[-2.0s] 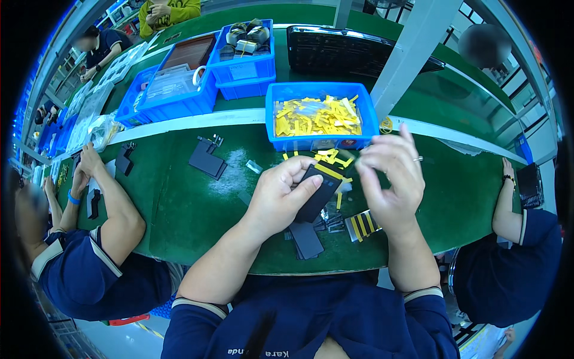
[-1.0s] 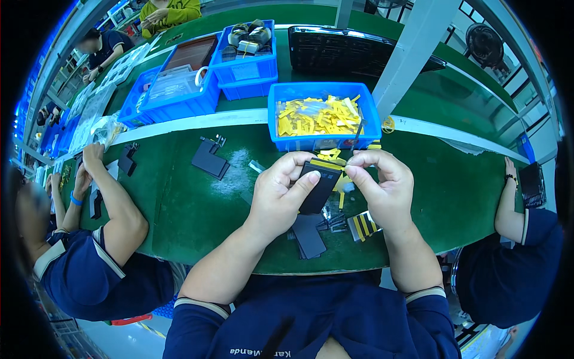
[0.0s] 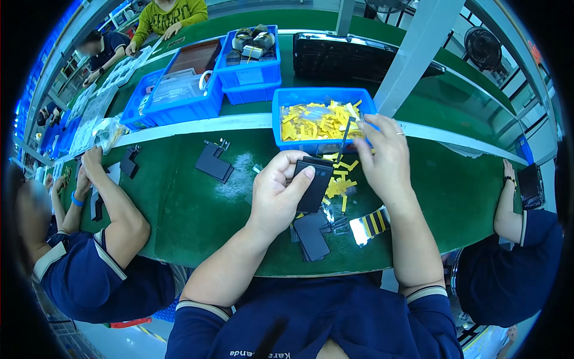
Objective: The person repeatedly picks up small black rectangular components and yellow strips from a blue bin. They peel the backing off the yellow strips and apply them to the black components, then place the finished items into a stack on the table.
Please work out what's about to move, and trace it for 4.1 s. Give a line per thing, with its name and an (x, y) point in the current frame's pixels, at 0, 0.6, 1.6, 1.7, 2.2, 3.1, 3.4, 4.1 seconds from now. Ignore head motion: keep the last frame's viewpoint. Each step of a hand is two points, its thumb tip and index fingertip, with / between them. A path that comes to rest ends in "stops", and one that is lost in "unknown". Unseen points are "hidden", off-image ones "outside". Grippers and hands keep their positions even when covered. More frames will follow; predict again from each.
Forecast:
black rectangular battery: (313, 185) (316, 189) (322, 196) (322, 198) (320, 206) stops
left hand: (310, 171)/(310, 162) (314, 176)/(312, 167) (323, 188)/(321, 176) (327, 191)/(322, 178) (323, 192)/(322, 182) (320, 188)/(323, 181) (323, 188)/(325, 180) (331, 206)/(333, 178)
right hand: (359, 139)/(364, 126) (357, 165)/(359, 157) (356, 167)/(359, 155) (342, 182)/(341, 176) (338, 190)/(340, 185) (332, 191)/(331, 187) (334, 190)/(334, 185) (342, 198)/(343, 189)

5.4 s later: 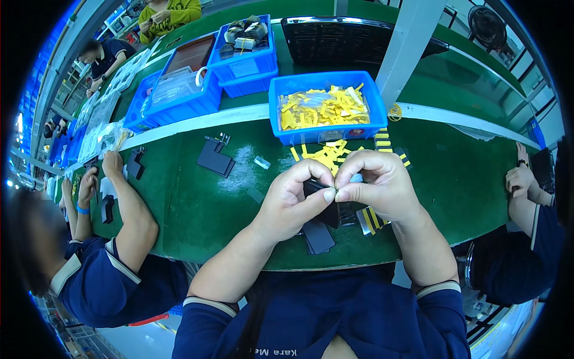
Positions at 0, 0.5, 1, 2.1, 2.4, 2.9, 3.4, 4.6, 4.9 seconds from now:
black rectangular battery: (323, 202) (325, 201) (316, 195) (306, 178) (305, 179) (303, 179) (304, 178) (315, 204) (315, 192)
left hand: (331, 195)/(329, 185) (319, 198)/(311, 175) (306, 186)/(297, 164) (309, 167)/(295, 155) (314, 167)/(298, 155) (306, 164)/(292, 150) (309, 165)/(295, 151) (319, 194)/(319, 185) (322, 179)/(319, 161)
right hand: (335, 195)/(339, 187) (325, 195)/(325, 159) (321, 192)/(316, 158) (332, 190)/(336, 189) (332, 186)/(335, 187) (329, 184)/(326, 188) (331, 191)/(335, 190) (327, 193)/(329, 197) (331, 174)/(329, 180)

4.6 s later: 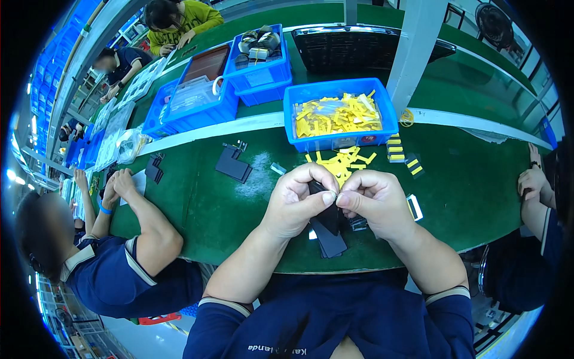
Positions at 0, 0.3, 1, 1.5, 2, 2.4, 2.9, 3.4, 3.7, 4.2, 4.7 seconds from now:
black rectangular battery: (326, 206) (327, 195) (333, 178) (339, 193) (341, 192) (366, 175) (453, 173) stops
large sheet of yellow and black strips: (409, 209) (409, 209) (409, 209) (409, 209) (409, 209) (409, 209) (409, 209) (410, 225) (448, 219) (439, 211) (439, 211)
left hand: (331, 198)/(331, 189) (334, 184)/(332, 167) (333, 175)/(332, 165) (343, 192)/(340, 178) (341, 189)/(338, 176) (339, 180)/(335, 165) (346, 243)/(336, 186) (334, 250)/(343, 200) (334, 248)/(344, 199) (336, 241)/(334, 180) (335, 259)/(341, 201)
right hand: (338, 197)/(341, 201) (342, 179)/(341, 185) (347, 175)/(348, 164) (357, 174)/(356, 169) (354, 173)/(355, 168) (375, 172)/(388, 175) (457, 168)/(465, 153) (415, 224)/(409, 196) (437, 209)/(444, 178) (414, 160)/(413, 148) (415, 166)/(419, 155)

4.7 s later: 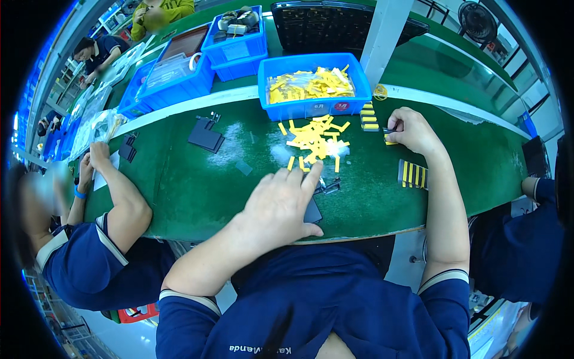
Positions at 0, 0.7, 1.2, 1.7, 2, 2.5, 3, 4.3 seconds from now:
black L-shaped battery: (311, 208) (311, 208) (311, 208) (311, 208) (311, 208) (311, 208) (311, 208) (309, 161)
small sheet of yellow and black strips: (391, 136) (391, 138) (374, 137) (315, 127) (314, 136) (319, 125) (316, 131) (322, 128)
left hand: (312, 229)/(316, 166) (305, 222)/(305, 156) (311, 196)/(303, 152) (306, 139)/(308, 117) (305, 144)/(303, 120) (316, 143)/(307, 124) (307, 145)/(300, 128) (309, 148)/(310, 145)
right hand: (391, 139)/(394, 129) (390, 138)/(393, 128) (376, 129)/(376, 128) (315, 130)/(317, 126) (315, 140)/(315, 134) (319, 127)/(321, 120) (315, 136)/(314, 124) (320, 135)/(322, 126)

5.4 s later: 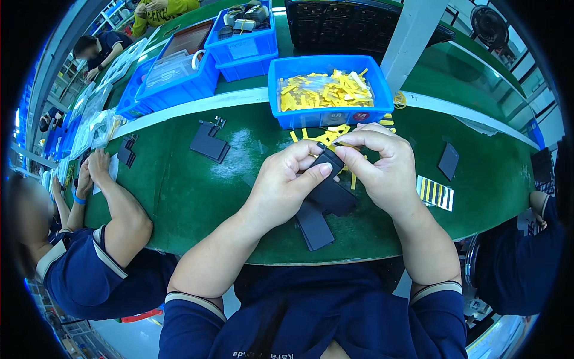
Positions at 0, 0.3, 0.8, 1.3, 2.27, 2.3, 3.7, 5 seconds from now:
black L-shaped battery: (331, 184) (332, 188) (328, 180) (318, 188) (324, 171) (324, 171) (327, 167) (304, 173)
left hand: (327, 167)/(324, 160) (328, 174)/(327, 162) (325, 165)/(323, 155) (319, 170)/(321, 165) (328, 168)/(320, 153) (330, 170)/(323, 155) (321, 158)/(314, 146) (304, 144)/(309, 130)
right hand: (341, 151)/(342, 141) (332, 157)/(336, 147) (345, 157)/(341, 137) (364, 137)/(368, 132) (338, 164)/(344, 154) (338, 166)/(344, 157) (359, 138)/(357, 133) (341, 149)/(340, 135)

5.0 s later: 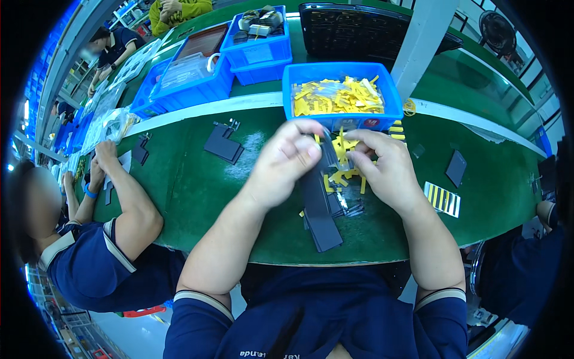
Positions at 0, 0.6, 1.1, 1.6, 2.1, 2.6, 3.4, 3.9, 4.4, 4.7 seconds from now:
black L-shaped battery: (317, 175) (224, 142) stops
black L-shaped battery: (324, 224) (324, 224) (324, 224) (334, 225) (336, 187) (342, 185) (341, 187) (333, 181) (325, 178) (325, 172)
left hand: (318, 148)/(323, 135) (309, 149)/(306, 129) (324, 150)/(324, 144) (337, 245)/(334, 195) (336, 171)/(339, 163) (337, 171)/(341, 160) (336, 174)/(334, 156) (330, 162)/(333, 155) (322, 156)/(323, 146) (317, 151)/(315, 142)
right hand: (353, 154)/(352, 140) (344, 156)/(347, 154) (355, 146)/(356, 135) (360, 150)/(363, 147) (354, 156)/(351, 148) (358, 154)/(356, 147) (346, 159)/(347, 149) (356, 164)/(361, 155) (373, 148)/(376, 148) (372, 165)/(375, 164)

